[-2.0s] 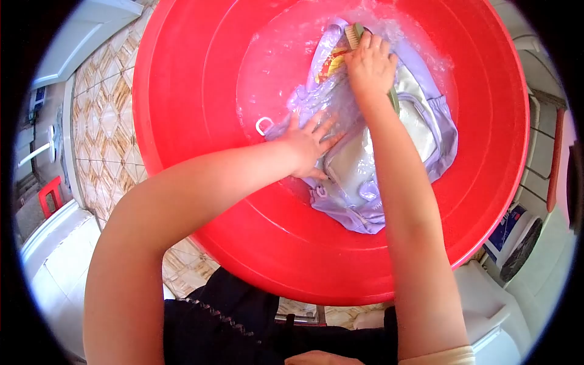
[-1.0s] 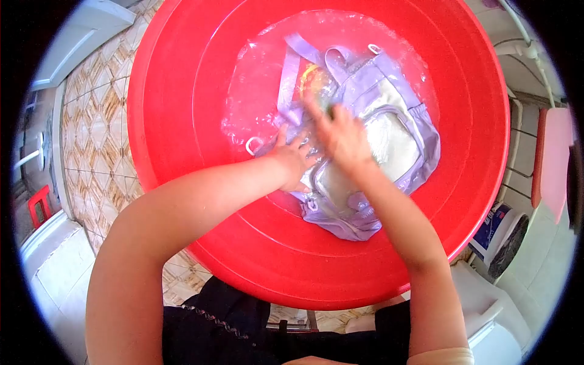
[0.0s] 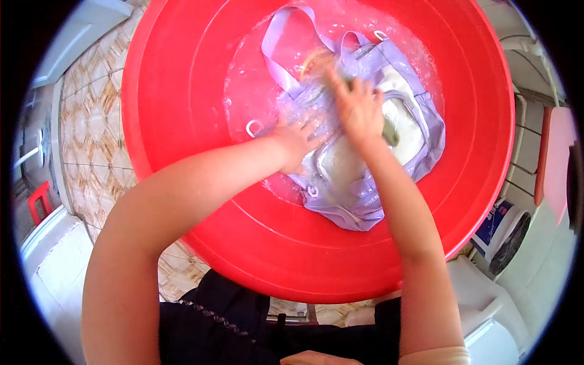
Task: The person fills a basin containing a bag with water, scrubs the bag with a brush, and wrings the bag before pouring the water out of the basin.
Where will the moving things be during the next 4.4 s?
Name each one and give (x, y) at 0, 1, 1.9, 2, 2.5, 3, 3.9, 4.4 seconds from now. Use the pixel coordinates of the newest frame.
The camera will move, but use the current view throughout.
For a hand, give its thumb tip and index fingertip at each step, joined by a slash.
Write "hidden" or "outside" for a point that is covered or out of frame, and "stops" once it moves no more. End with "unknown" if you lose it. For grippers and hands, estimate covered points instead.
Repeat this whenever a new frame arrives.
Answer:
lavender and white bag: (365, 137) (368, 130) (364, 137) (369, 144) (359, 127) (379, 105) (384, 102) (379, 106)
green scrub brush: (367, 108) (312, 132) (343, 129) (349, 154) (327, 155) (363, 112) (383, 110) (341, 129)
left hand: (302, 175)/(321, 138) (280, 202)/(289, 165) (302, 143)/(294, 133) (307, 108)/(301, 95) (278, 115)/(278, 74) (306, 51)/(305, 52) (266, 46)/(262, 47) (273, 114)/(272, 115)
right hand: (346, 97)/(330, 70) (284, 136)/(255, 123) (318, 125)/(292, 104) (320, 150)/(292, 133) (312, 156)/(304, 119) (349, 106)/(367, 74) (367, 96)/(381, 74) (328, 112)/(344, 82)

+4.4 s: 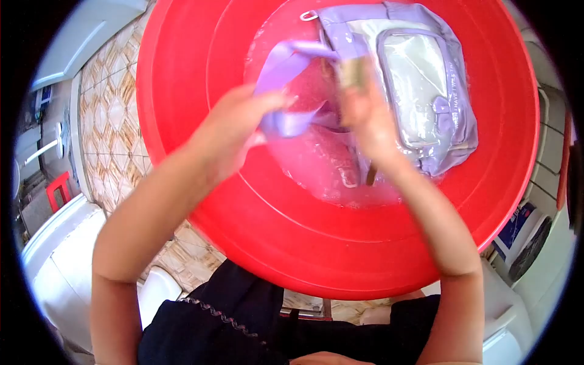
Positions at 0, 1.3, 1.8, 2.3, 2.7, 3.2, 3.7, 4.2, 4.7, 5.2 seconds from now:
lavender and white bag: (401, 87) (391, 95) (367, 102) (367, 105) (369, 95) (364, 97) (367, 96) (362, 108) (369, 119) (371, 117)
green scrub brush: (363, 114) (388, 140) (409, 117) (367, 98) (374, 80) (364, 87) (366, 88) (418, 94) (369, 84) (342, 111)
left hand: (289, 95)/(289, 96) (309, 174)/(329, 147) (312, 152)/(324, 105) (336, 204)/(340, 161) (347, 99)/(354, 66) (333, 106)/(337, 81) (333, 107)/(335, 81) (339, 149)/(349, 112) (330, 182)/(356, 158) unknown
right hand: (350, 96)/(366, 66) (381, 141)/(364, 108) (403, 117)/(383, 89) (366, 108)/(374, 69) (473, 99)/(467, 89) (417, 70)/(421, 71) (409, 67)/(403, 63) (412, 86)/(412, 59) (352, 81)/(334, 49) (327, 101)/(309, 75)

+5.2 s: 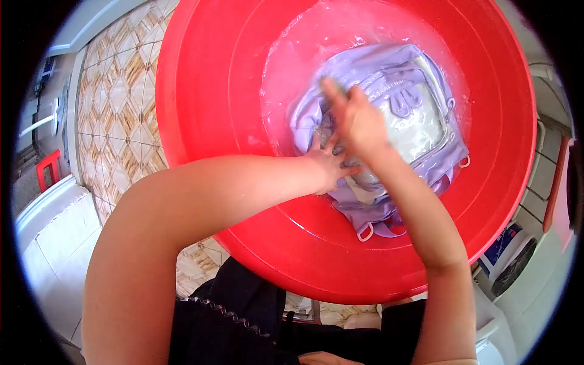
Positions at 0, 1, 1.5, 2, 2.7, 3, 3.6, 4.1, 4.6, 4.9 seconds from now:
lavender and white bag: (381, 132) (386, 128) (383, 126) (390, 127) (389, 129) (393, 130) (388, 131) (391, 127) (394, 128) (396, 123)
green scrub brush: (356, 123) (354, 133) (387, 102) (410, 92) (411, 84) (382, 120) (388, 94) (387, 95) (384, 95) (358, 157)
right hand: (343, 112)/(329, 84) (334, 117)/(317, 93) (363, 88)/(345, 65) (386, 76)/(369, 54) (396, 66)/(386, 42) (357, 116)/(335, 91) (361, 85)/(346, 59) (355, 89)/(345, 70) (358, 85)/(342, 62) (337, 154)/(317, 130)

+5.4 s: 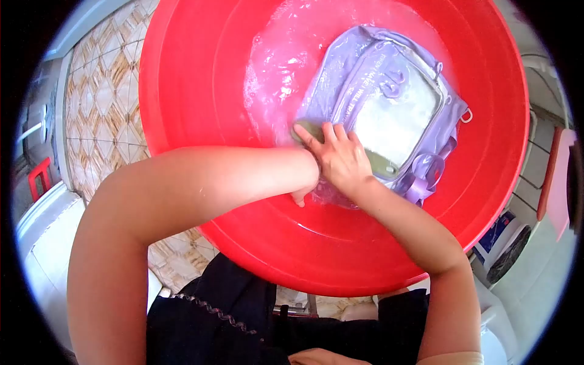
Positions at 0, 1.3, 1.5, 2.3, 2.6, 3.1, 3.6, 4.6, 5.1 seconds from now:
lavender and white bag: (383, 111) (388, 114) (386, 115) (355, 119) (461, 72) (380, 74) (376, 98) (368, 120) (364, 132)
green scrub brush: (345, 150) (399, 58) (426, 56) (433, 123) (541, 158) (369, 143) (440, 142) (399, 114) (365, 102)
left hand: (290, 212)/(309, 182) (301, 205)/(323, 153) (317, 181)/(328, 144) (341, 13)/(344, 20) unknown
right hand: (323, 146)/(301, 119) (370, 41)/(362, 26) (402, 35)/(419, 25) (421, 113)/(437, 103) (519, 119)/(540, 123) (339, 148)/(381, 88) (437, 107)/(456, 104) (380, 104)/(374, 76) (342, 103)/(323, 72)

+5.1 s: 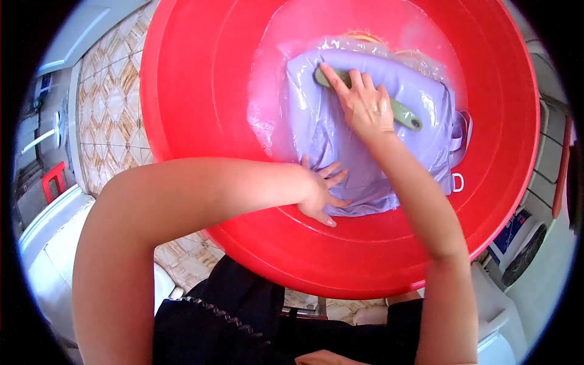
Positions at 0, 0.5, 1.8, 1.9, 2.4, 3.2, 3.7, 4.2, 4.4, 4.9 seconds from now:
lavender and white bag: (370, 130) hidden (374, 125) (374, 125) (384, 110) (401, 117) (394, 111) stops
green scrub brush: (369, 98) (337, 101) (446, 79) (444, 81) (495, 101) (390, 95) (378, 84) (369, 69) (358, 101) (292, 43)
right hand: (346, 100)/(323, 70) (315, 96)/(291, 68) (427, 68)/(441, 66) (426, 78)/(431, 73) (478, 89)/(485, 70) (353, 73)/(367, 38) (350, 69)/(342, 40) (351, 43)/(349, 22) (332, 91)/(321, 65) (307, 39)/(307, 33)

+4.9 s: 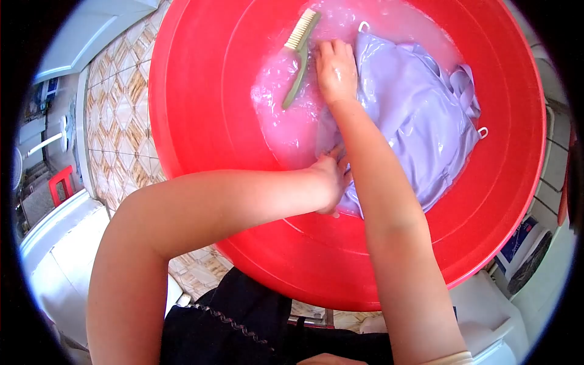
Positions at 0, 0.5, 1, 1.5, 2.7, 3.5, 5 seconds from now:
lavender and white bag: (401, 123) (405, 126) (404, 132) (402, 129) hidden (401, 116) (387, 120)
green scrub brush: (300, 57) (300, 57) (371, 117) (360, 132) (364, 73) (360, 115) (473, 129)
left hand: (332, 215)/(355, 170) (330, 215)/(350, 193) (327, 224)/(359, 179) (327, 217)/(356, 173) unknown
right hand: (315, 53)/(315, 46) (298, 70)/(314, 68) (368, 131)/(360, 96) (363, 132)/(352, 98) (358, 76)/(349, 47) (351, 122)/(340, 100) (472, 120)/(483, 112)

